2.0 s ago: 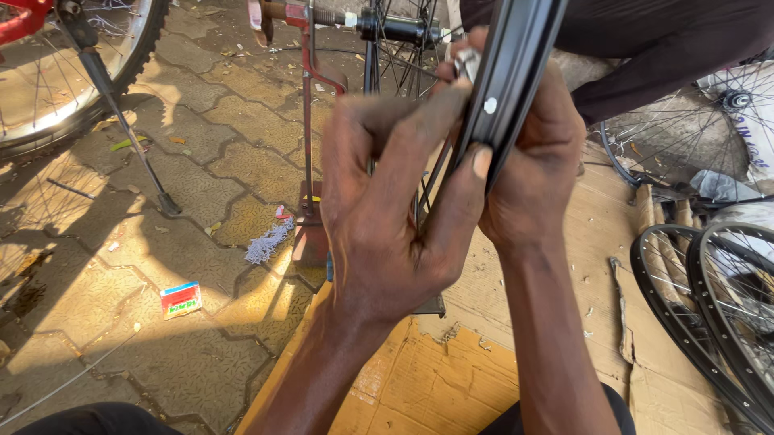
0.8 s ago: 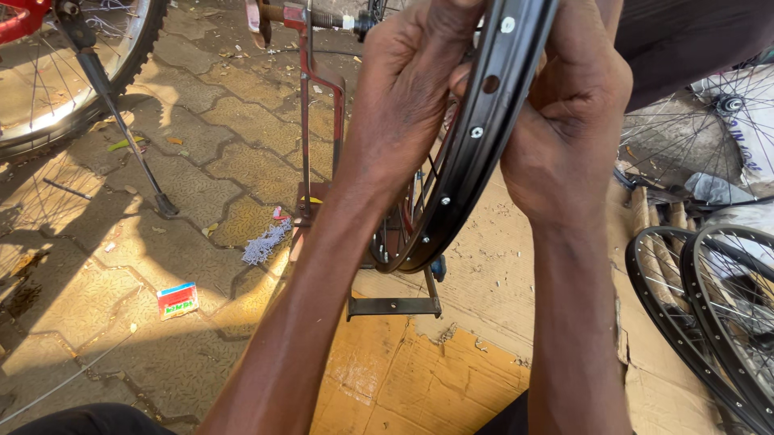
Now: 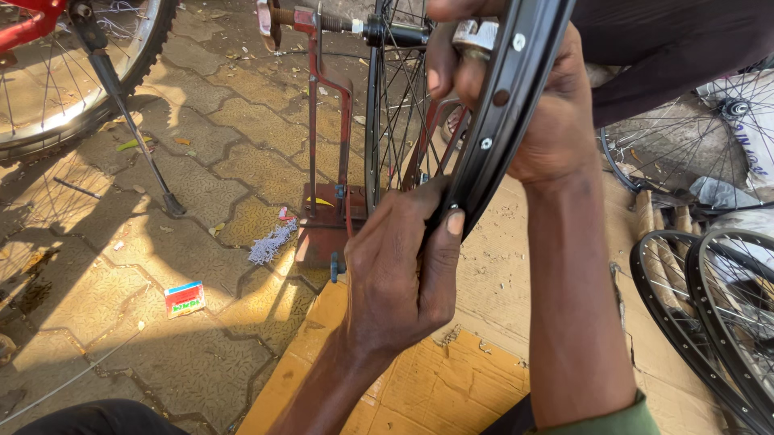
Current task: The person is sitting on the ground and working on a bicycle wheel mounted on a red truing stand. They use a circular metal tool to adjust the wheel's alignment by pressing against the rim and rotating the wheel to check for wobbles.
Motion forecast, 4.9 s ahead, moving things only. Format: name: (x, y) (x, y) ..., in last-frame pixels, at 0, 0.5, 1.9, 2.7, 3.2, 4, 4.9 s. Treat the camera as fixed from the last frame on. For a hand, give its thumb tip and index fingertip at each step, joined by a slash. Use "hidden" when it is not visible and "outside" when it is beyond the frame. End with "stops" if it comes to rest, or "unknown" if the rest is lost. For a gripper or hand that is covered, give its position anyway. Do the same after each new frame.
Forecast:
black spoked bicycle wheel: (478, 127) (479, 132) (475, 80) (457, 133) (473, 141) (417, 155) (417, 159)
round silver spoke wrench: (476, 39) (481, 53) hidden hidden (504, 144) (446, 284) (444, 284)
left hand: (451, 213)/(449, 192) (450, 221)/(447, 202) (525, 24)/(517, 41) (461, 10)/(465, 80) (442, 187)/(453, 150) (386, 266)/(374, 246) (391, 261)/(377, 248)
right hand: (473, 76)/(438, 29) (481, 112)/(472, 39) (488, 57)/(512, 28) (442, 97)/(481, 100) (482, 166)/(495, 164) (423, 306)/(438, 297) (420, 307)/(438, 298)

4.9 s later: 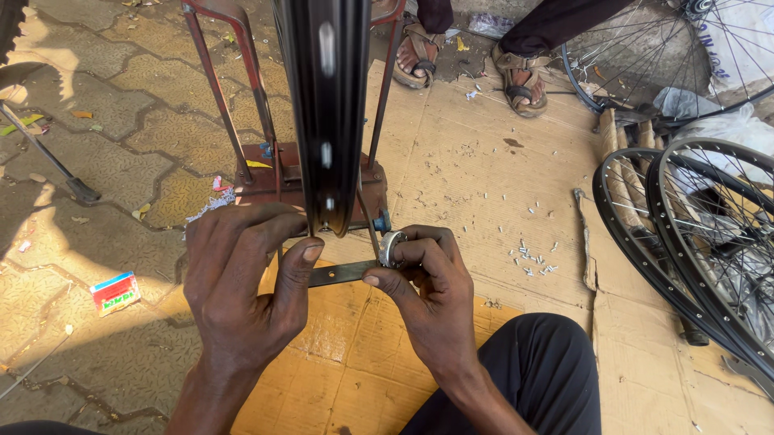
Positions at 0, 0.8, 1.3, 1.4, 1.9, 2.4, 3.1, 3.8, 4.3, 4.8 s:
black spoked bicycle wheel: (327, 109) (347, 123) (360, 128) (362, 127) (365, 114) (355, 122) (334, 108) (308, 117) (314, 118) (317, 101)
round silver spoke wrench: (391, 249) (395, 249) (398, 249) (396, 251) (395, 249) (395, 247) (399, 244) (431, 234) stops
left hand: (315, 236)/(296, 224) (267, 220)/(282, 208) (263, 99)/(286, 81) (285, 27)/(314, 41) (223, 168)/(276, 188) (294, 203)/(288, 188) (351, 210)/(314, 207) (340, 214)/(307, 207) (340, 218)/(310, 206) (343, 220)/(312, 211)
right hand: (367, 278)/(385, 265) (377, 277)/(389, 267) (379, 277)/(392, 266) (379, 277)/(392, 266) (381, 277)/(391, 263) (379, 275)/(390, 261) (384, 273)/(397, 256) (436, 229)/(412, 247) stops

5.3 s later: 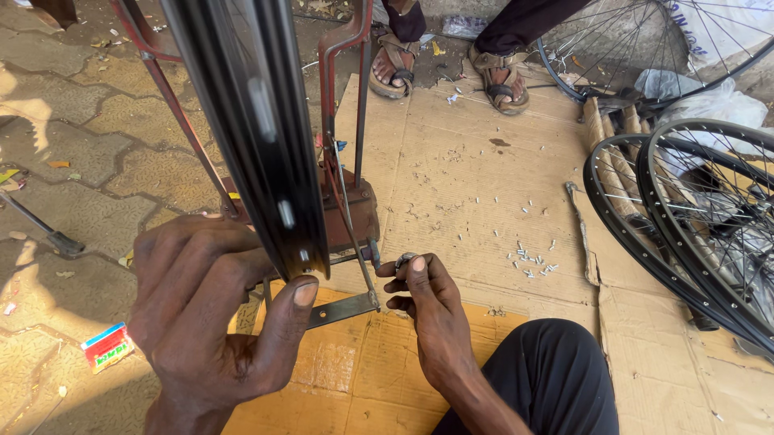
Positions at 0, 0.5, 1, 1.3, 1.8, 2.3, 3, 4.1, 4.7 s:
black spoked bicycle wheel: (264, 133) (266, 133) (269, 134) (267, 134) (267, 141) (253, 129) (250, 135) (239, 110) (296, 103)
round silver spoke wrench: (408, 262) (407, 264) (406, 264) (405, 265) (405, 269) (407, 268) (408, 273) (413, 230) (368, 187)
left hand: (311, 271)/(280, 261) (313, 274)/(278, 263) (313, 271)/(283, 259) (309, 268)/(286, 262) (309, 291)/(305, 282) (313, 282)/(291, 258) (307, 263)/(304, 247) (298, 262)/(271, 232) (308, 229)/(286, 197)
right hand: (421, 259)/(399, 280) (419, 261)/(398, 283) (417, 262)/(398, 285) (415, 262)/(396, 286) (413, 262)/(394, 285) (414, 261)/(395, 281) (412, 266)/(394, 282) (392, 255)/(420, 204) (367, 225)/(383, 156)

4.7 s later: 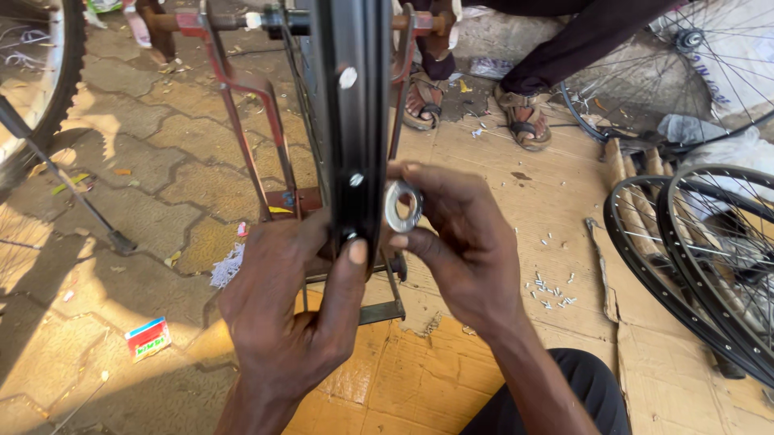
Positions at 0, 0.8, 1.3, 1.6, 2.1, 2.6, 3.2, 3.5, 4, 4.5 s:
black spoked bicycle wheel: (351, 133) (400, 148) (393, 137) (372, 122) (383, 120) (374, 3) (381, 162) (368, 134) (368, 140) (371, 130)
round silver spoke wrench: (403, 207) (369, 33) (347, 27) (352, 35) (350, 5) (345, 20) (340, 37) (334, 27) (343, 61) (340, 21)
left hand: (351, 240)/(336, 210) (371, 67)/outside (349, 42)/outside (284, 32)/(368, 12) (328, 188)/(310, 134) (377, 54)/outside (359, 50)/outside (256, 45)/(348, 21) (271, 38)/(335, 50) (365, 210)/(339, 160)
right hand: (399, 241)/(417, 180) (409, 30)/(393, 31) (344, 63)/(382, 16) (362, 46)/(371, 29) (338, 60)/(364, 45) (384, 77)/(372, 86) (359, 82)/(378, 7) (320, 47)/(368, 41) (329, 113)/(371, 32) (326, 58)/outside

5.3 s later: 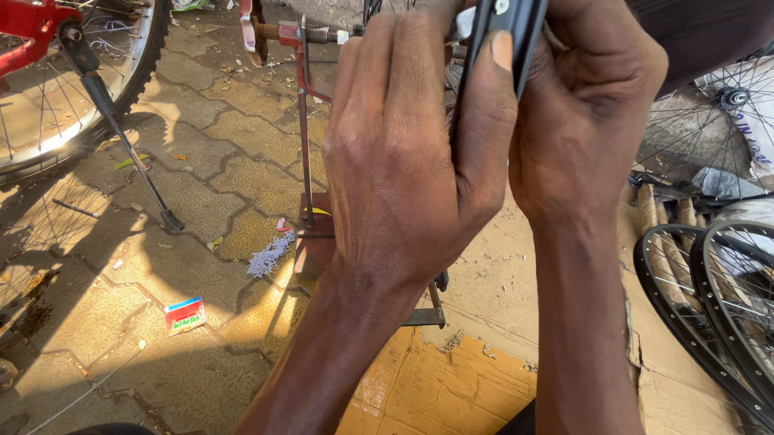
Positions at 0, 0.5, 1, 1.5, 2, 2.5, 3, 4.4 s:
black spoked bicycle wheel: (484, 60) (465, 148) (477, 115) (510, 100) (467, 138) (468, 138) (476, 114) (457, 139)
round silver spoke wrench: (466, 23) (526, 87) (483, 66) (452, 51) (455, 38) (461, 17) (539, 46) (446, 58)
left hand: (475, 84)/(452, 32) (461, 85)/(463, 88) (455, 157)/(439, 72) (496, 48)/outside (461, 44)/(464, 7) (420, 42)/(451, 11) (453, 165)/(438, 88) (410, 46)/(470, 72)
right hand: (510, 29)/(505, 19) (528, 106)/(517, 84) (455, 110)/(459, 83) (474, 50)/(485, 13) (431, 44)/(479, 51) (475, 57)/(495, 60) (490, 69)/(541, 42) (439, 88)/(483, 35)

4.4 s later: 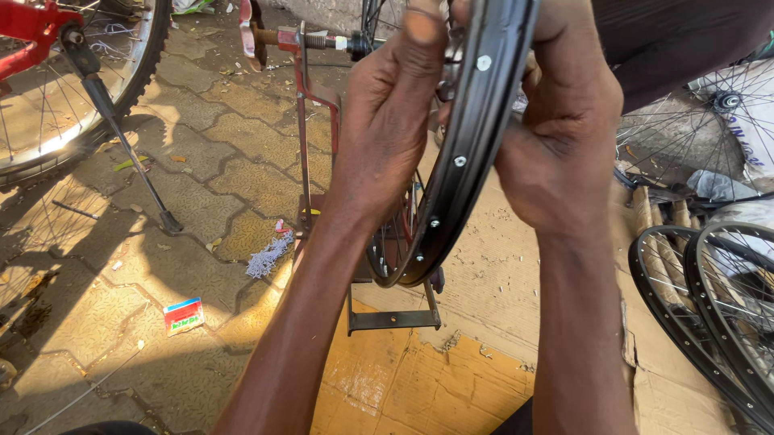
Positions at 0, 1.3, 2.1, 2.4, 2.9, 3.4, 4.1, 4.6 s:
black spoked bicycle wheel: (460, 139) (462, 131) (459, 220) (461, 226) (452, 140) (467, 142) (460, 55) (448, 65)
round silver spoke wrench: (450, 60) (453, 38) hidden hidden (446, 15) (448, 27) hidden hidden
left hand: (415, 48)/(472, 75) (455, 193)/(431, 136) (489, 42)/(478, 28) (502, 31)/(494, 30) outside/(459, 42) (439, 111)/(424, 55) (479, 52)/(474, 0) (473, 58)/(480, 13)
right hand: (443, 89)/(486, 38) (442, 94)/(461, 49) (493, 39)/(483, 26) (489, 34)/(484, 20) (452, 37)/(473, 34) (459, 69)/(480, 54) (468, 71)/(466, 40) (472, 95)/(505, 33)

